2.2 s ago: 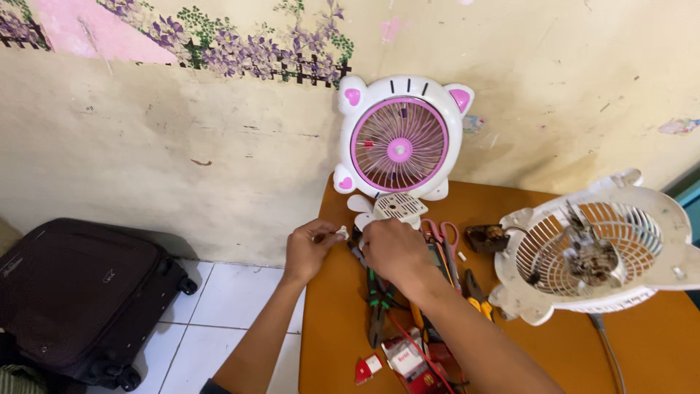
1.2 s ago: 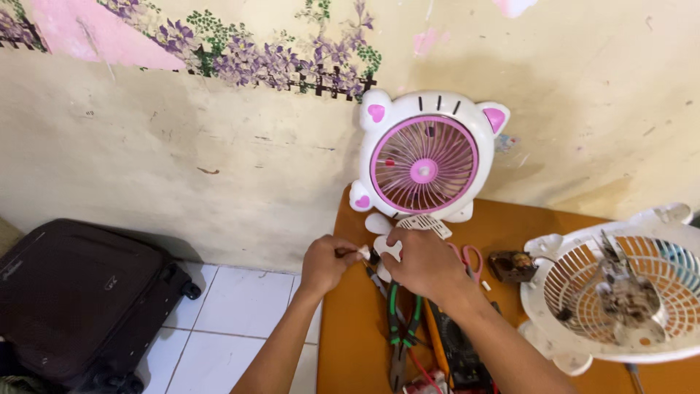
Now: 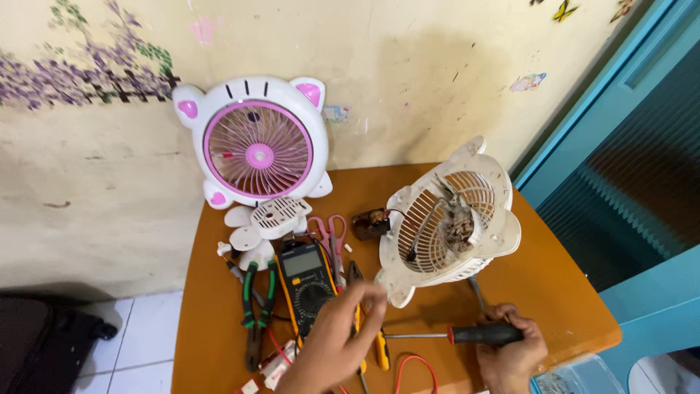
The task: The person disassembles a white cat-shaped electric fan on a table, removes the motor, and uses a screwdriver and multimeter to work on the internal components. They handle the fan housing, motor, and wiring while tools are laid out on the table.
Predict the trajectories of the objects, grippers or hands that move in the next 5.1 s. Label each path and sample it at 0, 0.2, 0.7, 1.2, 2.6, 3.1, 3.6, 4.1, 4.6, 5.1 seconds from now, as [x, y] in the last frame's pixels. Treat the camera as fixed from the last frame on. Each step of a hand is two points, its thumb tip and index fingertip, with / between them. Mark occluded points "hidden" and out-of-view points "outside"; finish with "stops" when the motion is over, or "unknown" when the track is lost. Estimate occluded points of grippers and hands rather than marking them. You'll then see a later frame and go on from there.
white rear fan housing with grille: [448, 228] [448, 228] [451, 229] [457, 241] [453, 224] [448, 223] [442, 217] [438, 209] [420, 186] [420, 182]
small black wired rotary switch: [411, 255] [411, 255] [411, 255] [411, 255] hidden [395, 207] [355, 204] [352, 200] [357, 211] [336, 201]
screwdriver with black and red handle: [465, 335] [461, 324] [456, 314] hidden [450, 288] stops
left hand: [381, 313]/[377, 303] [431, 291]/[423, 264] [438, 295]/[437, 276] [450, 348]/[450, 302] [403, 246]/[414, 239] [392, 215]/[390, 205] [366, 217]/[373, 209] [360, 219]/[363, 217] [362, 225]/[362, 217] [351, 214]/[348, 204]
right hand: [521, 319]/[505, 316] [510, 296]/[496, 295] [469, 282]/[475, 280] [463, 292]/[474, 267] [514, 258]/[511, 225] [498, 235]/[524, 213] [410, 268]/[415, 247] [411, 263]/[398, 236] [466, 243]/[442, 210] [387, 257]/[388, 242]

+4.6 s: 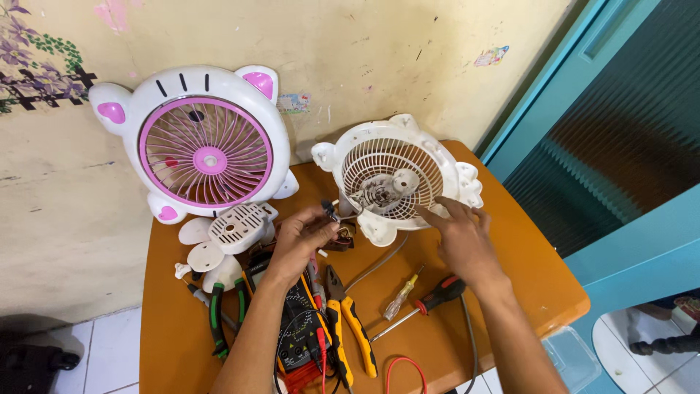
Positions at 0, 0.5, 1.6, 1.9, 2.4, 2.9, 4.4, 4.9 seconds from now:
small black wired rotary switch: [329, 209] [305, 200] [299, 208] [298, 210] [306, 212] [308, 216] [329, 219] [319, 217]
left hand: [336, 226]/[335, 217] [323, 216]/[318, 204] [317, 210]/[317, 202] [313, 215]/[318, 202] [312, 220]/[325, 207] [311, 226]/[326, 204] [334, 227]/[328, 202] [317, 218]/[328, 205]
right hand: [447, 234]/[420, 203] [367, 258]/[366, 242] [349, 255]/[361, 231] [355, 263]/[365, 244] [360, 262]/[371, 243] [359, 262]/[371, 243] [398, 229]/[409, 228] [451, 210]/[493, 214]

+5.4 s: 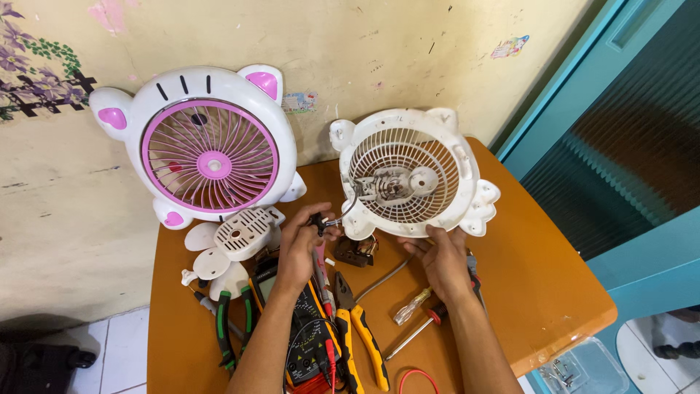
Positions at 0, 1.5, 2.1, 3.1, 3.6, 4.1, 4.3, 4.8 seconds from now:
white rear fan housing with grille: [409, 173] [456, 153] [431, 167] [413, 177] stops
metal motor rotor with shaft: hidden hidden hidden hidden hidden [264, 250] [260, 248] [340, 239]
small black wired rotary switch: [317, 222] [332, 213] stops
left hand: [313, 227]/[330, 206] [328, 217]/[329, 227] [341, 233]/[336, 215] [232, 246]/[232, 234] [232, 244]/[233, 235] [234, 244]/[235, 234] [235, 244]/[235, 233] [274, 247]/[272, 238]
right hand: [430, 227]/[432, 212] [452, 223]/[468, 205] [441, 222]/[456, 204] [450, 258]/[438, 270] [273, 250]/[264, 238] [267, 249]/[267, 241] [269, 241]/[267, 233] [347, 226]/[344, 220]

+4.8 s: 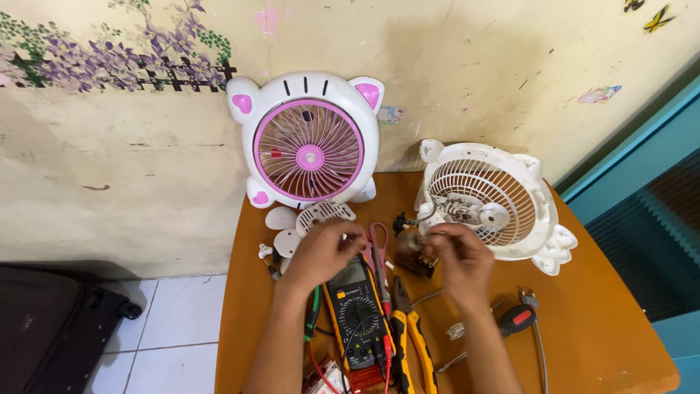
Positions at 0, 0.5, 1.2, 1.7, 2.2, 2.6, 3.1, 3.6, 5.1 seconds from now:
brown motor stator with copper coil: [415, 255] [422, 259] [407, 265] [395, 261] [395, 270] [397, 271] stops
metal motor rotor with shaft: [424, 247] [456, 245] [447, 251] [429, 269] [406, 269] [398, 272] [396, 271] [396, 271] [399, 276]
left hand: [363, 241]/[361, 233] [405, 278]/[396, 239] [406, 291]/[403, 247] [395, 296]/[390, 241] [396, 300]/[390, 247] [398, 301]/[392, 249] stops
right hand: [434, 236]/[432, 231] [473, 237]/[472, 233] [470, 239]/[465, 236] [450, 276]/[453, 269] [424, 276]/[425, 270] [413, 279]/[412, 273] [408, 275]/[414, 274] [415, 275]/[411, 273] [411, 281]/[420, 274]

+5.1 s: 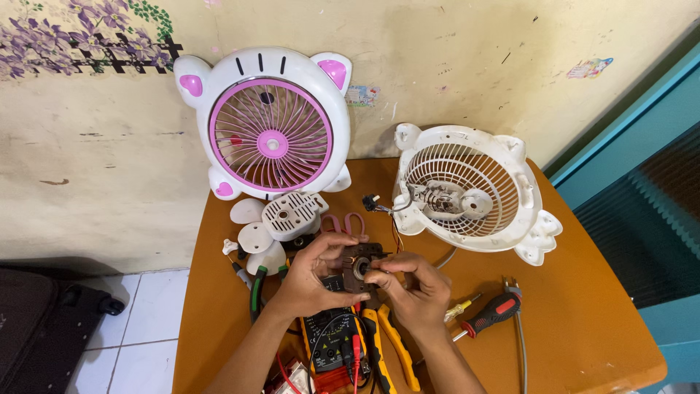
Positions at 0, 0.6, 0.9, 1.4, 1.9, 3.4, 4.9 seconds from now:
metal motor rotor with shaft: [362, 268] [360, 267] [362, 270] [363, 270] [368, 271] [367, 266] [379, 260]
left hand: [364, 299]/[357, 244] [361, 300]/[359, 239] [351, 299]/[361, 237] [348, 295]/[364, 238] [364, 302]/[363, 237] [361, 297]/[348, 258] [359, 289]/[349, 241]
right hand: [375, 273]/[385, 266] [385, 268]/[391, 268] [393, 271]/[395, 276] [389, 273]/[381, 276] [386, 278]/[374, 265] [384, 275]/[373, 262] [396, 255]/[393, 259]

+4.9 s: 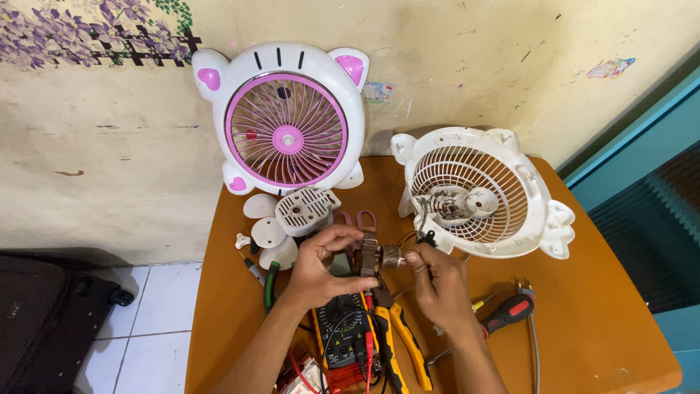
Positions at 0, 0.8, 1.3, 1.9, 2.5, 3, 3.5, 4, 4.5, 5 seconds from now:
brown motor stator with copper coil: [369, 258] [325, 229] [326, 234] [333, 243] [328, 253] [334, 262] [342, 254] [340, 241] [340, 238] [361, 247]
metal motor rotor with shaft: [392, 257] [380, 287] [381, 258] [387, 260] hidden hidden hidden hidden hidden [381, 256]
left hand: [372, 286]/[363, 238] [289, 211]/[330, 201] [290, 211]/[339, 212] [300, 216]/[346, 220] [303, 223]/[339, 228] [308, 243]/[327, 252] [324, 251]/[336, 258] [322, 241]/[335, 224] [315, 240]/[342, 212] [348, 256]/[362, 223]
right hand: [409, 253]/[406, 257] [390, 276]/[394, 279] [397, 260]/[392, 249] [396, 270]/[394, 260] [399, 281]/[404, 265] [397, 283]/[404, 268] [405, 287]/[410, 273] [466, 241]/[460, 244] [392, 269]/[396, 275] [366, 282]/[372, 256]

